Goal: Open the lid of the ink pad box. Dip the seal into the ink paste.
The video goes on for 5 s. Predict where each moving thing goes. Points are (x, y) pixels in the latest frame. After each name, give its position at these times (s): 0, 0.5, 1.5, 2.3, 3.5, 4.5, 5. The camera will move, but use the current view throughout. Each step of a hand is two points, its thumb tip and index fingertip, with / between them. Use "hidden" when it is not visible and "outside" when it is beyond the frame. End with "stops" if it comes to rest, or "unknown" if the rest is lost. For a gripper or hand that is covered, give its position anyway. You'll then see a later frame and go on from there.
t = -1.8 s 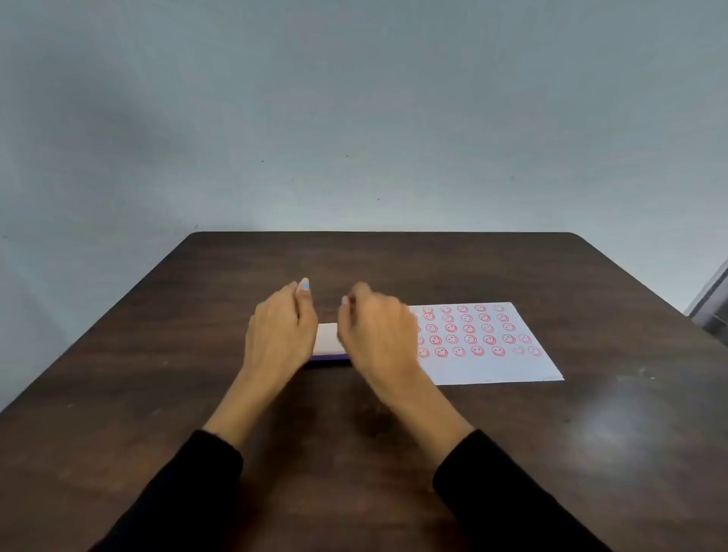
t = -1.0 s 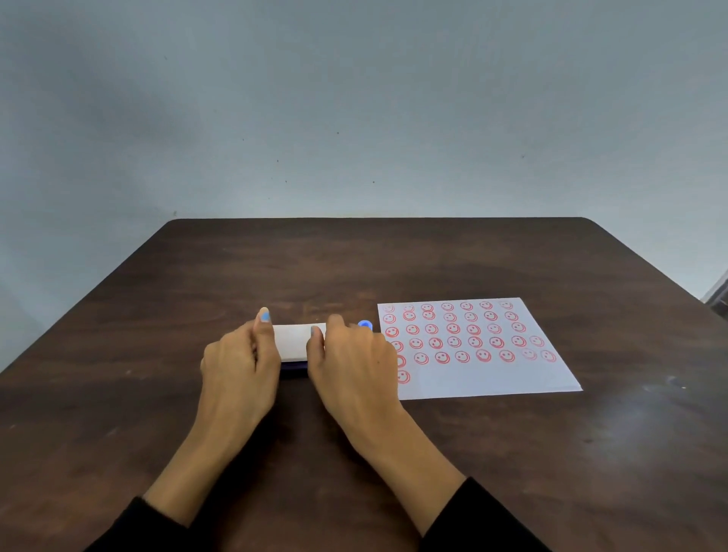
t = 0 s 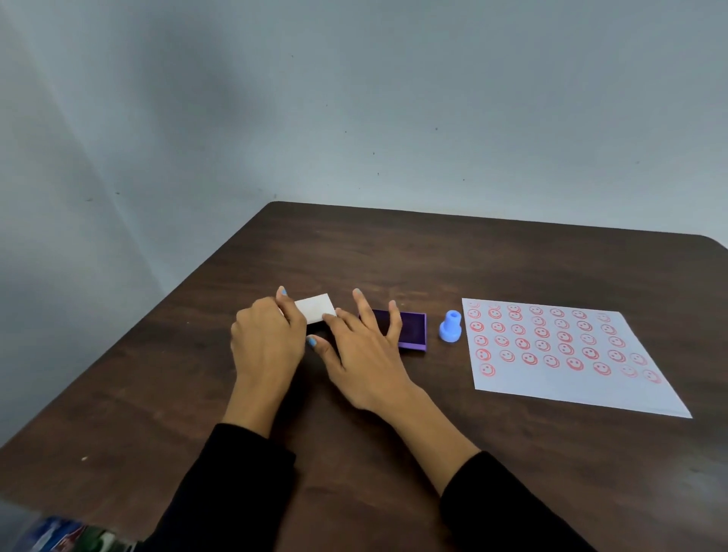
small blue seal stamp: (452, 324) (452, 324) (444, 302) (452, 299) (460, 273) (394, 319) (393, 318)
round blue stamp cap: (449, 337) (445, 328) (436, 311) (446, 323) (446, 347) stops
left hand: (277, 286)/(281, 323) (402, 288)/(398, 242) (441, 318)/(431, 302) (449, 326)/(448, 321) (396, 359)/(389, 306) stops
right hand: (313, 333)/(325, 312) (444, 312)/(454, 296) (442, 291)/(456, 290) (462, 297)/(465, 281) (469, 268)/(463, 264) (393, 318)/(391, 300) (386, 320)/(393, 310)

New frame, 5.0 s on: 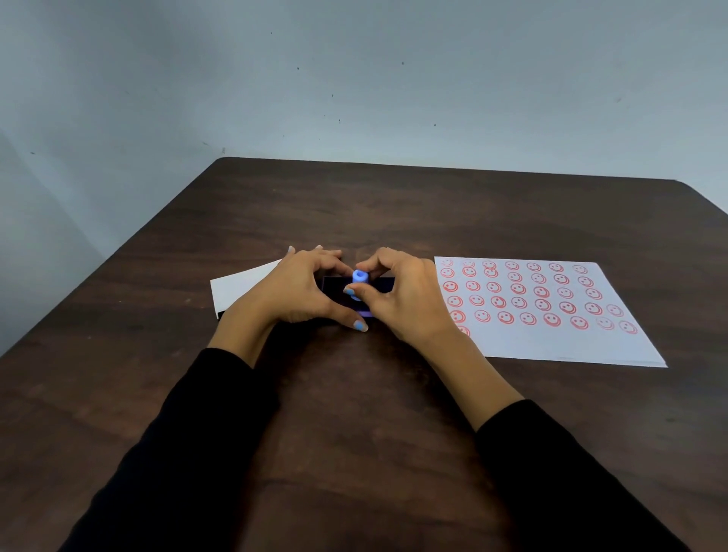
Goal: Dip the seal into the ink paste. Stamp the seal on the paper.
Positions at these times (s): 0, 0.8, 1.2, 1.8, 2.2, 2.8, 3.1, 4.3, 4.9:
small blue seal stamp: (359, 282) (359, 283) (360, 283) (531, 220) (523, 264) (510, 312) (497, 315) (485, 323) (484, 322)
left hand: (362, 324)/(360, 274) (362, 324)/(362, 275) (361, 324)/(362, 276) (452, 332)/(450, 290) (462, 333)/(461, 272) (471, 351)/(474, 295) (465, 348)/(474, 295) stops
right hand: (352, 285)/(359, 274) (349, 286)/(359, 275) (353, 286)/(360, 275) (521, 209)/(543, 202) (516, 256)/(531, 251) (490, 311)/(512, 296) (479, 316)/(496, 302) (470, 324)/(487, 316) (467, 323)/(487, 318)

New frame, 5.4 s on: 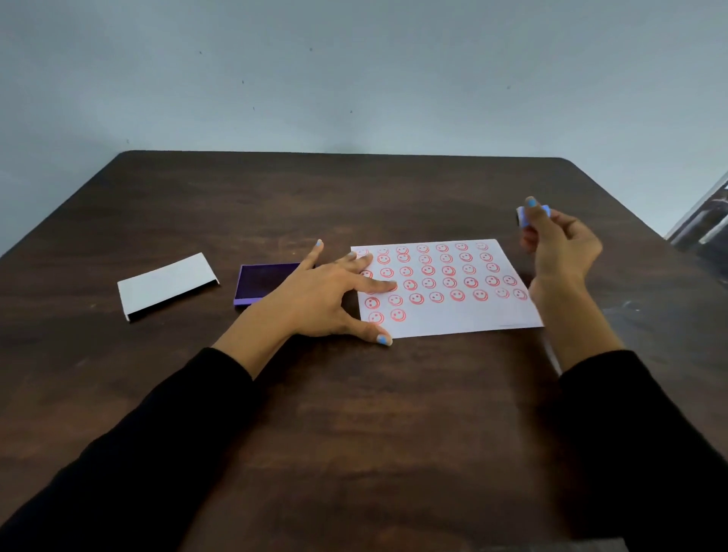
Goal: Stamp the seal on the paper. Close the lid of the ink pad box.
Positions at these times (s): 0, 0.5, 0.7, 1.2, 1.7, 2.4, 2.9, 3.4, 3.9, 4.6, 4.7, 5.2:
small blue seal stamp: (532, 215) (539, 207) (536, 206) (544, 204) (550, 200) (308, 229) (314, 232) (313, 234) (307, 236) (311, 239) (312, 241) (321, 238)
round blue stamp cap: (336, 291) (336, 291) (336, 291) (332, 290) (329, 274) (288, 243) (295, 242) (299, 244) (295, 244) (297, 246) (298, 245) (315, 251)
left hand: (387, 334)/(397, 277) (389, 344)/(386, 257) (389, 331)/(390, 246) (330, 307)/(336, 271) (332, 287)/(332, 268) (307, 246)/(295, 225) (308, 251)/(300, 225) (306, 252)/(299, 222) (307, 247)/(298, 220) (309, 247)/(299, 225) (309, 247)/(300, 222) (314, 261)/(306, 226)
right hand: (528, 201)/(537, 211) (548, 188)/(546, 202) (547, 187)/(546, 201) (555, 186)/(552, 202) (560, 186)/(555, 200) (302, 230)/(312, 218) (316, 232)/(322, 218) (312, 231)/(320, 225) (303, 233)/(317, 229) (315, 237)/(319, 226) (313, 238)/(320, 228) (322, 240)/(324, 215)

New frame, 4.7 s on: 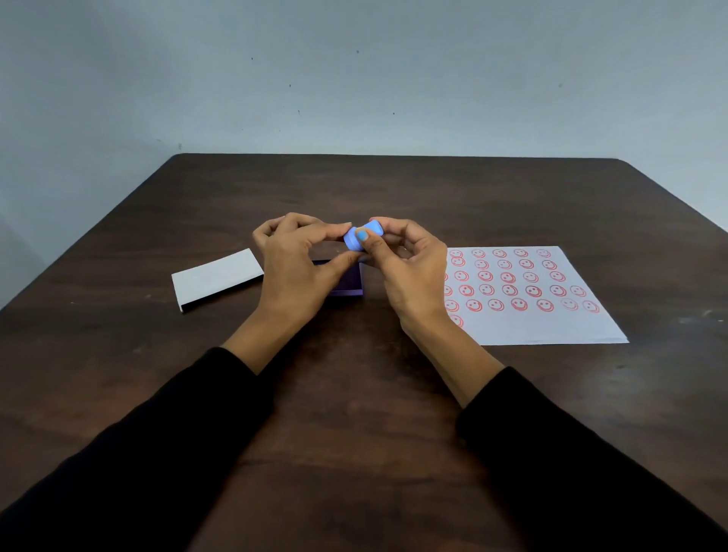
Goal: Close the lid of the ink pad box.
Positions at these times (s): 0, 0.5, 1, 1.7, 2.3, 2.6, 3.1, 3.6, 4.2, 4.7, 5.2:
white ink pad lid: (217, 277) (217, 277) (217, 277) (217, 277) (220, 253) (308, 239) (325, 265) (324, 270) stops
small blue seal stamp: (366, 234) (375, 232) (389, 255) stops
round blue stamp cap: (350, 240) (368, 246) (388, 269) (384, 275) stops
left hand: (360, 243)/(350, 217) (362, 258)/(356, 222) (330, 235)/(337, 203) (191, 209)/(159, 200) (169, 260)/(127, 248) (258, 256)/(225, 219) (284, 266)/(263, 237) (283, 269)/(264, 246) (288, 276)/(272, 256) (279, 266)/(272, 236) (280, 274)/(272, 238)
right hand: (364, 234)/(370, 224) (373, 236)/(375, 211) (383, 255)/(381, 236) (287, 243)/(293, 220) (251, 276)/(253, 235) (345, 281)/(340, 231) (360, 282)/(359, 255) (355, 279)/(358, 258) (352, 285)/(358, 264) (386, 259)/(390, 229) (437, 264)/(463, 220)

